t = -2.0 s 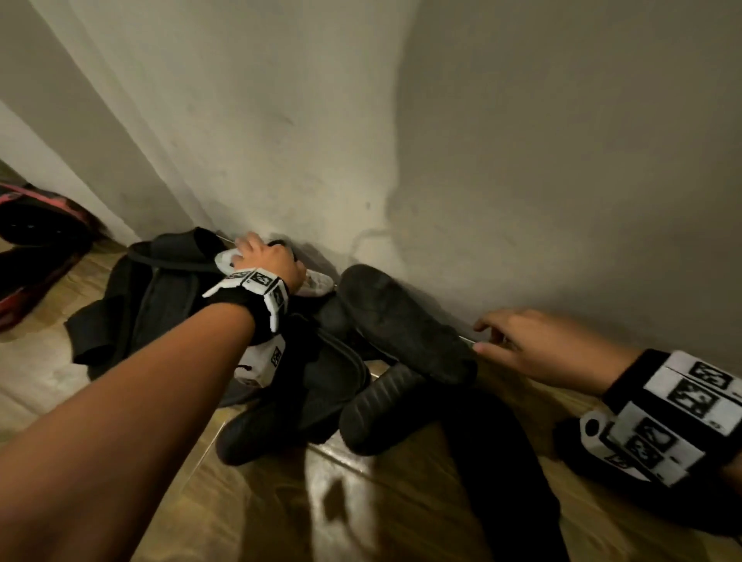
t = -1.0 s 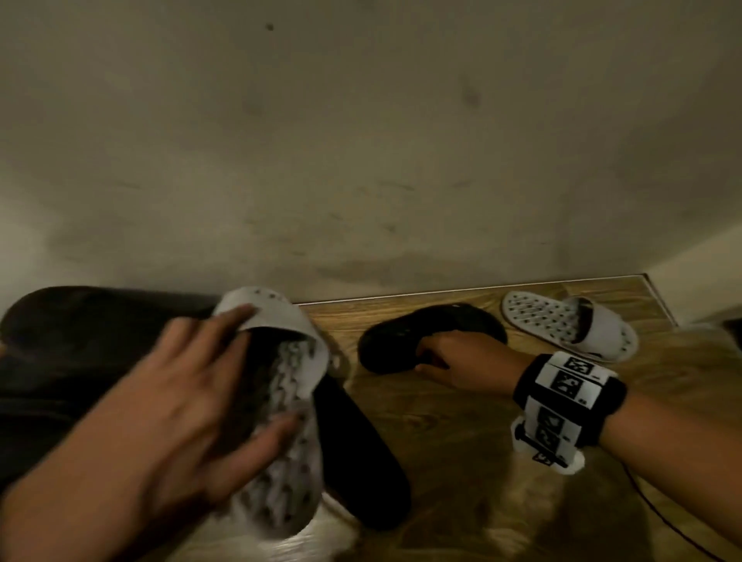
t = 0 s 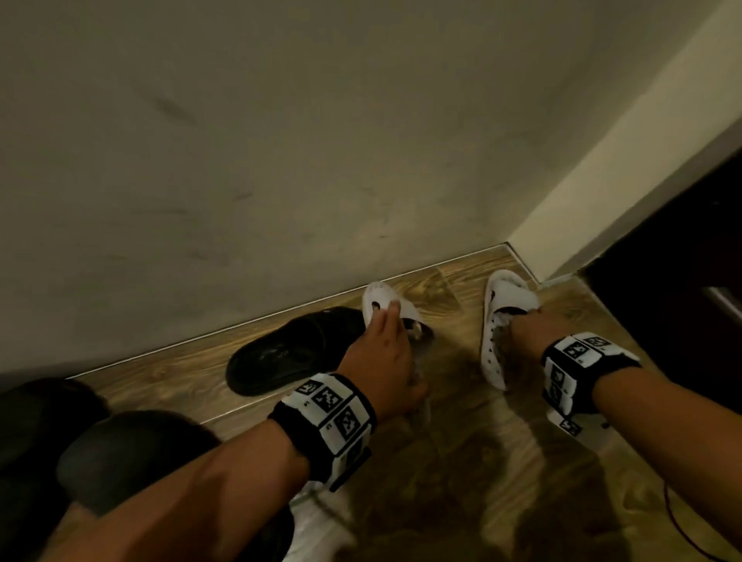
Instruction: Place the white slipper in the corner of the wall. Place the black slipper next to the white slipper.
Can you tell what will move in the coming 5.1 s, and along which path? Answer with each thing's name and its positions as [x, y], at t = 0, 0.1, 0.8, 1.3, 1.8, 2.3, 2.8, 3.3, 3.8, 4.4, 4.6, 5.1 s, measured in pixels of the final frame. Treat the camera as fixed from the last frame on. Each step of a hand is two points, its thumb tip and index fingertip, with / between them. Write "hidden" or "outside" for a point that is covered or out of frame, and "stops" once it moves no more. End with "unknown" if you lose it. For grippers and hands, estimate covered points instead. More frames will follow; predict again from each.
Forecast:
white perforated slipper: [402, 336] [415, 350] [435, 359] [466, 339] [489, 326] [482, 311] [468, 333] stops
white perforated slipper: [504, 324] [517, 321] [523, 316] stops
left hand: [427, 376]/[399, 321] [432, 399]/[413, 340] [435, 389]/[446, 355] [412, 389]/[430, 359] [416, 407]/[427, 362] [412, 421]/[420, 359] [336, 484]/[359, 415] outside outside outside outside outside
right hand: [496, 340]/[505, 317] [498, 340]/[507, 321] [452, 354]/[472, 350] [445, 394]/[464, 347] [471, 365]/[485, 334] [475, 348]/[485, 325] [429, 345]/[447, 342] outside/[195, 542] outside outside outside outside

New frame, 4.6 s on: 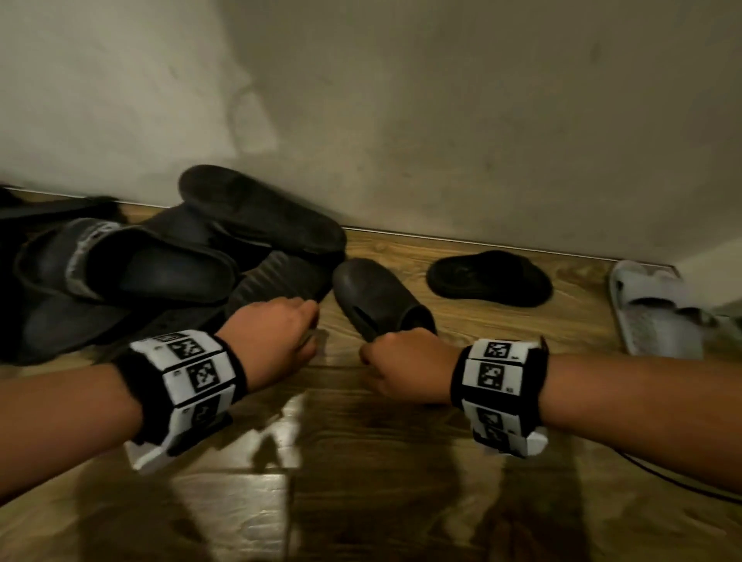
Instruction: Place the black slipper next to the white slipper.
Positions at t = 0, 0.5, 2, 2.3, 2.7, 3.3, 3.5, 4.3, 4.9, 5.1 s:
black slipper with sport-print strap: [278, 287] [278, 287] [278, 287] [278, 287] [279, 285] [280, 280] [288, 282] [343, 298] [283, 305] [260, 334]
black slide sandal with V logo: [262, 211] [262, 211] [246, 183] [257, 192] [302, 206] [400, 235] [478, 277] [455, 335] [412, 318] [412, 318]
left hand: [318, 340]/[310, 327] [112, 333]/[91, 312] [217, 239]/[215, 218] [250, 243]/[254, 229] unknown
right hand: [365, 375]/[383, 371] [252, 384]/[265, 373] [301, 224]/[294, 198] [325, 268]/[323, 257] [360, 245]/[349, 219] [421, 225]/[440, 224] [493, 261]/[509, 263] [464, 324]/[481, 314] [454, 331]/[467, 311] [398, 289]/[424, 289]

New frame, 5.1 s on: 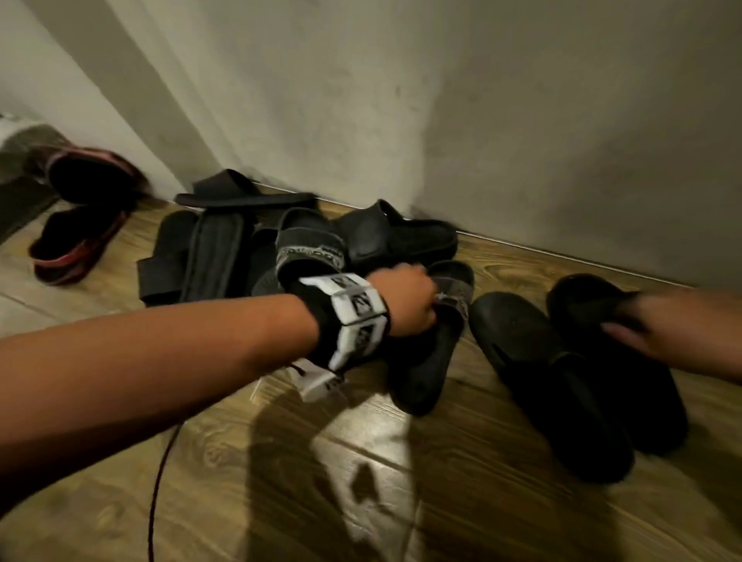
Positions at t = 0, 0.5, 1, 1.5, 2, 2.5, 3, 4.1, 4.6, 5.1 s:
black slipper with sport-print strap: [310, 264] [320, 281] [588, 339] [660, 360] outside outside outside outside outside outside
black slipper with sport-print strap: [434, 336] [434, 336] [434, 336] [457, 337] [463, 319] outside outside outside outside outside
black slide sandal: [715, 326] [715, 326] [715, 326] [715, 326] [715, 326] [715, 326] outside [650, 300] stops
black clog: [551, 385] [551, 385] [551, 385] [551, 385] [551, 385] [551, 385] [551, 385] [551, 385] [546, 377] [542, 371]
left hand: [432, 310]/[423, 291] [311, 256]/[325, 204] [581, 299]/[586, 215] [443, 318]/[459, 276] [442, 298]/[453, 257] [685, 264]/[693, 203] outside outside outside [586, 427]/[595, 404]
right hand: [594, 327]/[620, 333] [474, 326]/[488, 322] [584, 308]/[592, 239] [676, 334]/[669, 282] outside outside outside outside outside [691, 344]/[700, 349]

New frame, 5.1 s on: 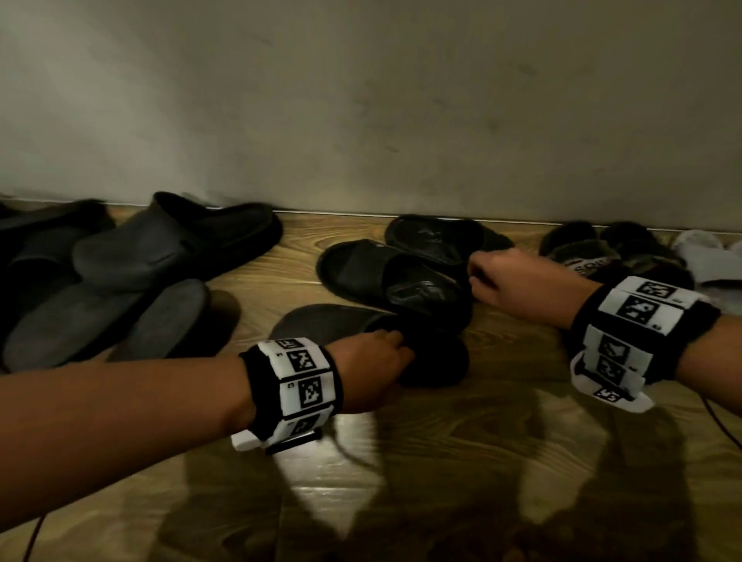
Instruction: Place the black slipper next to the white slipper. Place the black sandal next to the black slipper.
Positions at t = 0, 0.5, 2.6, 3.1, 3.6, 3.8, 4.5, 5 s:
black slide sandal: [450, 241] [456, 245] [512, 263] stops
black slide sandal with V logo: [394, 283] [394, 283] [493, 452] [460, 298] [455, 265] stops
black clog: [371, 338] [279, 323] [278, 318] [278, 318] [278, 318] [278, 318] [257, 311] [331, 344]
black clog: [176, 241] [176, 241] [176, 241] [176, 241] [176, 241] [176, 241] [188, 234] [208, 242]
left hand: [401, 386]/[413, 358] [274, 329]/[271, 324] [462, 218]/[451, 215] [361, 276]/[362, 269] [241, 409]/[244, 391] [219, 385]/[228, 366] [164, 219]/[165, 197] [138, 214]/[136, 208]
right hand: [475, 280]/[484, 282] [476, 277]/[469, 250] [521, 433]/[545, 423] [459, 327]/[477, 312] [310, 416]/[327, 390] [278, 391]/[295, 368] [236, 309]/[237, 294] [315, 337]/[332, 323]

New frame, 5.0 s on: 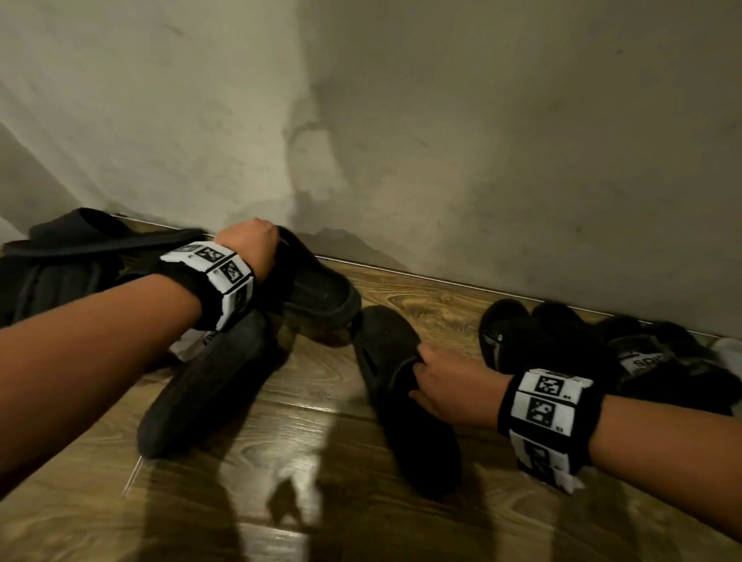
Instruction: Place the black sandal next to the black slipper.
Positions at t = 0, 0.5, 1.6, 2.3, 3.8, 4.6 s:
black clog: [406, 396] [475, 372] [366, 355] stops
black clog: [299, 284] [398, 368] [380, 364] [363, 359] stops
black slide with small white lettering: [206, 382] [206, 382] [206, 382] [206, 382] [223, 485] [224, 480]
black slide with small white lettering: [161, 328] [161, 328] [161, 328] [161, 328] [161, 328] [197, 293]
left hand: [265, 254]/[261, 248] [371, 363]/[375, 349] [310, 447]/[317, 422] [256, 429]/[261, 402] [211, 454]/[212, 428] [176, 356]/[188, 317]
right hand: [407, 388]/[416, 376] [473, 371]/[482, 361] [361, 367]/[375, 353] [287, 380]/[291, 369] [278, 377]/[274, 364] [300, 366]/[301, 357]

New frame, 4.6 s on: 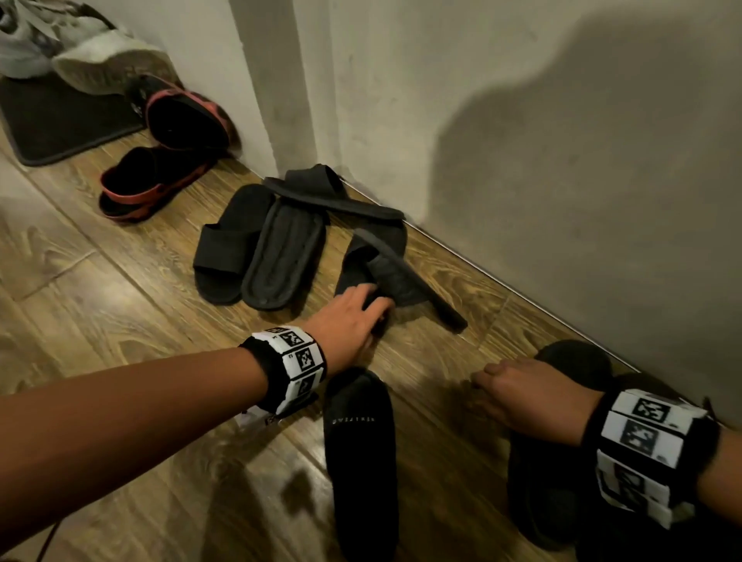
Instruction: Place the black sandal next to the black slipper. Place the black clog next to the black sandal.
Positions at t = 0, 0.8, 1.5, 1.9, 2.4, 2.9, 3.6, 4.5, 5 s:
black slide with small white lettering: [361, 463] [361, 463] [369, 462] [461, 430] [497, 375] [498, 378] [488, 374] stops
black slide with small white lettering: [400, 282] [426, 256] [371, 294] [371, 299] [445, 326] [439, 340] [431, 342] stops
plain black slide with grooved sole: [284, 253] [284, 253] [284, 253] [284, 253] [284, 253] [284, 253] [284, 253] [286, 247] [229, 226]
left hand: [365, 332]/[385, 300] [431, 264]/[413, 232] [377, 296]/[363, 243] [377, 298]/[379, 236] [444, 317]/[453, 261] [425, 364]/[445, 314] [281, 333]/[273, 309] [263, 302]/[259, 279] [207, 251]/[193, 273]
right hand: [473, 400]/[470, 387] [494, 404]/[501, 397] [394, 477]/[381, 439] [466, 444]/[482, 429] [511, 390]/[524, 382] [486, 391]/[491, 367] [462, 404]/[467, 376] [446, 405]/[453, 375] [437, 402]/[445, 373]

